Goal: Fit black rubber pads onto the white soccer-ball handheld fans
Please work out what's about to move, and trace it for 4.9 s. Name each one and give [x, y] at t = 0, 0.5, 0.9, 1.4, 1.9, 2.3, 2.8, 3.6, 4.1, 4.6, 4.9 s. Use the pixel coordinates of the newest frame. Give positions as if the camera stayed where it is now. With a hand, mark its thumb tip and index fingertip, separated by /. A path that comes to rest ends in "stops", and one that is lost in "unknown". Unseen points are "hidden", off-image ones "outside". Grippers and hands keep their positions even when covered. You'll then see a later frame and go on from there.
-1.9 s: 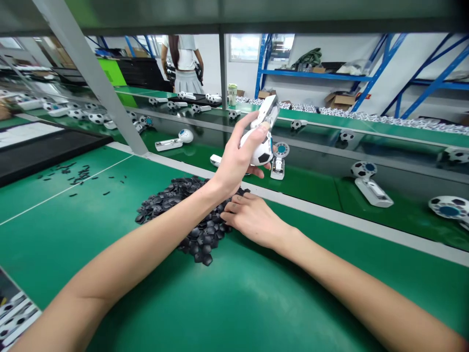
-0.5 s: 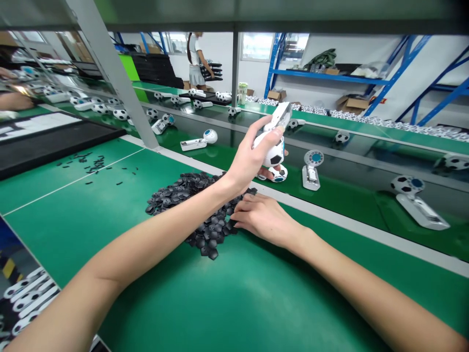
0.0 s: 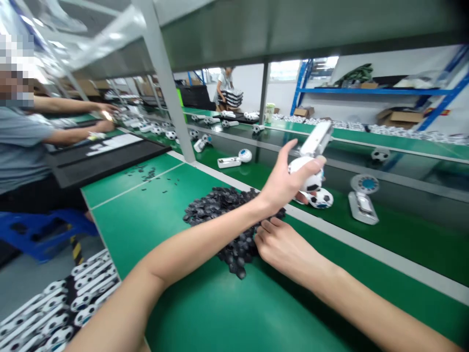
white soccer-ball handheld fan: [311, 156] [304, 153] [306, 155] [331, 154] [363, 174] [373, 189] [396, 229] [413, 225] stops
white soccer-ball handheld fan: [235, 159] [235, 159] [235, 159] [235, 159] [235, 159] [235, 159] [235, 159] [235, 159] [299, 178] [290, 156] [292, 169]
black rubber pad: hidden [288, 241] [333, 255] [360, 205] [352, 213] hidden hidden hidden hidden hidden hidden
black rubber pad: hidden hidden hidden hidden hidden hidden hidden hidden hidden [270, 232] [280, 240]
left hand: [328, 157]/[297, 138] [320, 159]/[295, 146] [322, 162]/[303, 150] [345, 167]/[330, 172] [363, 197]/[333, 187] [367, 214]/[339, 190] [377, 240]/[362, 214] [313, 172]/[310, 160] [296, 180]/[289, 177] [302, 144]/[296, 146] [309, 151]/[294, 157]
right hand: [260, 237]/[261, 243] [299, 244]/[287, 245] [355, 267]/[339, 269] [360, 202]/[361, 212] [342, 216]/[348, 225] [352, 220]/[346, 227] [347, 248]/[340, 240] [303, 232]/[311, 235] [306, 239]/[310, 247] [272, 232]/[272, 232] [280, 238]/[283, 241]

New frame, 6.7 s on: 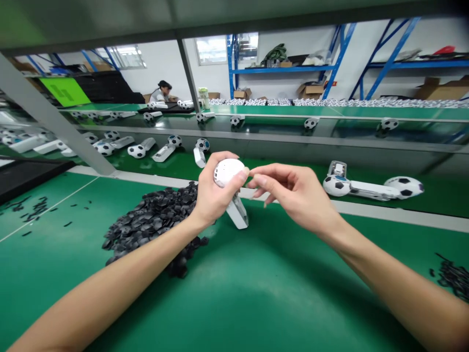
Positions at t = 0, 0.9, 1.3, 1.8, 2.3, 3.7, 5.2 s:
white soccer-ball handheld fan: [232, 191] hidden hidden hidden hidden hidden [216, 195]
black rubber pad: hidden hidden [225, 185] [234, 180] hidden [233, 175] hidden
left hand: [247, 171]/[236, 162] [210, 129]/[197, 132] [220, 136]/[212, 146] [239, 151]/[232, 166] [247, 155]/[237, 165] [238, 148]/[238, 164] [233, 183]/[238, 192]
right hand: [253, 177]/[247, 179] [214, 224]/[211, 230] [224, 188]/[225, 193] [235, 179]/[239, 184] [226, 188]/[253, 182] [211, 237]/[211, 243] [219, 220]/[255, 196]

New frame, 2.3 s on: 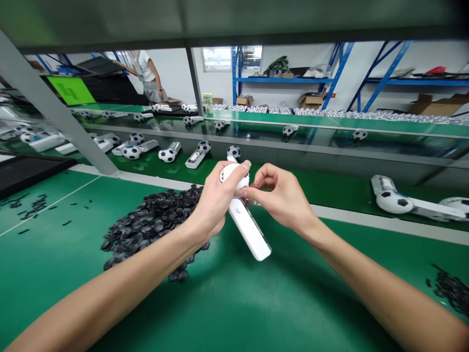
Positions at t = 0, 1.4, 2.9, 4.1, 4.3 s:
white soccer-ball handheld fan: [243, 207] [230, 188] [225, 199] [188, 148] [190, 151]
left hand: [252, 161]/[242, 171] [244, 155]/[242, 170] [242, 188]/[245, 198] [148, 93]/[170, 125] [147, 92]/[174, 129]
right hand: [232, 193]/[257, 188] [212, 242]/[211, 248] [229, 223]/[261, 202] [222, 221]/[223, 218] [221, 221]/[224, 222]

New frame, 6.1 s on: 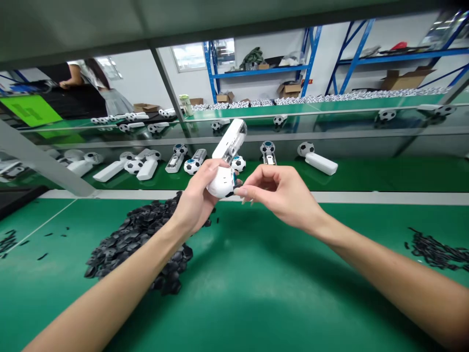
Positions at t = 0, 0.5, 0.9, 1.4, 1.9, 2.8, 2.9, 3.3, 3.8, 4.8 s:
white soccer-ball handheld fan: [226, 161] [226, 159] [211, 154] [173, 145] [166, 143] [224, 149] [229, 152] [240, 162] [260, 182] [314, 153]
black rubber pad: hidden hidden hidden [212, 221] [208, 224] [224, 185] [225, 187] hidden hidden hidden
left hand: [222, 162]/[227, 168] [238, 180]/[236, 179] [229, 170]/[220, 170] [209, 153]/[198, 145] [186, 139]/[185, 130] [216, 170]/[208, 157] [219, 176]/[208, 159] [224, 187]/[218, 163] [237, 193]/[232, 169] [252, 145]/[251, 137]
right hand: [231, 194]/[245, 195] [227, 196]/[241, 197] [238, 182]/[231, 187] [214, 220]/[213, 220] [212, 224]/[214, 228] [212, 182]/[231, 190] [210, 187]/[232, 193] [208, 204]/[236, 203] [209, 212]/[224, 212] [231, 210]/[241, 208]

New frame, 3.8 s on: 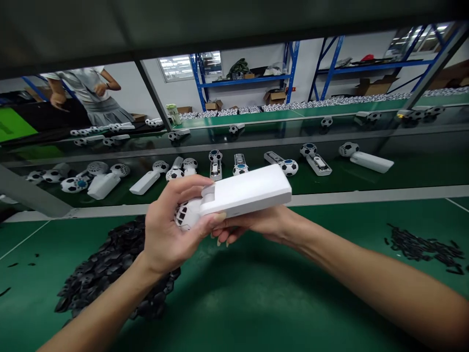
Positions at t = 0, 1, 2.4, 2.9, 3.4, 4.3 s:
white soccer-ball handheld fan: [236, 198] [295, 160] stops
white soccer-ball handheld fan: hidden [107, 172] [107, 172] [129, 170] [122, 160] [181, 194]
left hand: [220, 206]/[214, 183] [239, 153]/[238, 145] [124, 185]/[122, 190] [145, 170]/[138, 169] [137, 153]/[134, 155] [211, 173]/[202, 169]
right hand: [190, 229]/[208, 226] [217, 223]/[226, 220] unknown

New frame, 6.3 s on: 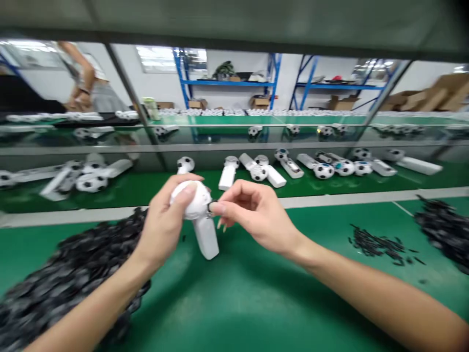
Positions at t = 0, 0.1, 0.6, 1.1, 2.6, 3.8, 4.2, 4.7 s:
white soccer-ball handheld fan: hidden [196, 217] [197, 222] [185, 229] [105, 191] [158, 223] [152, 230] [134, 249]
black rubber pad: hidden hidden hidden hidden [220, 241] [181, 218] [175, 224] hidden
right hand: [200, 211]/[219, 209] [196, 215]/[218, 212] [196, 215]/[216, 215] [205, 217]/[203, 224] [228, 232]/[229, 247] [165, 232]/[191, 223] [152, 238]/[190, 229] [164, 275]/[204, 236]

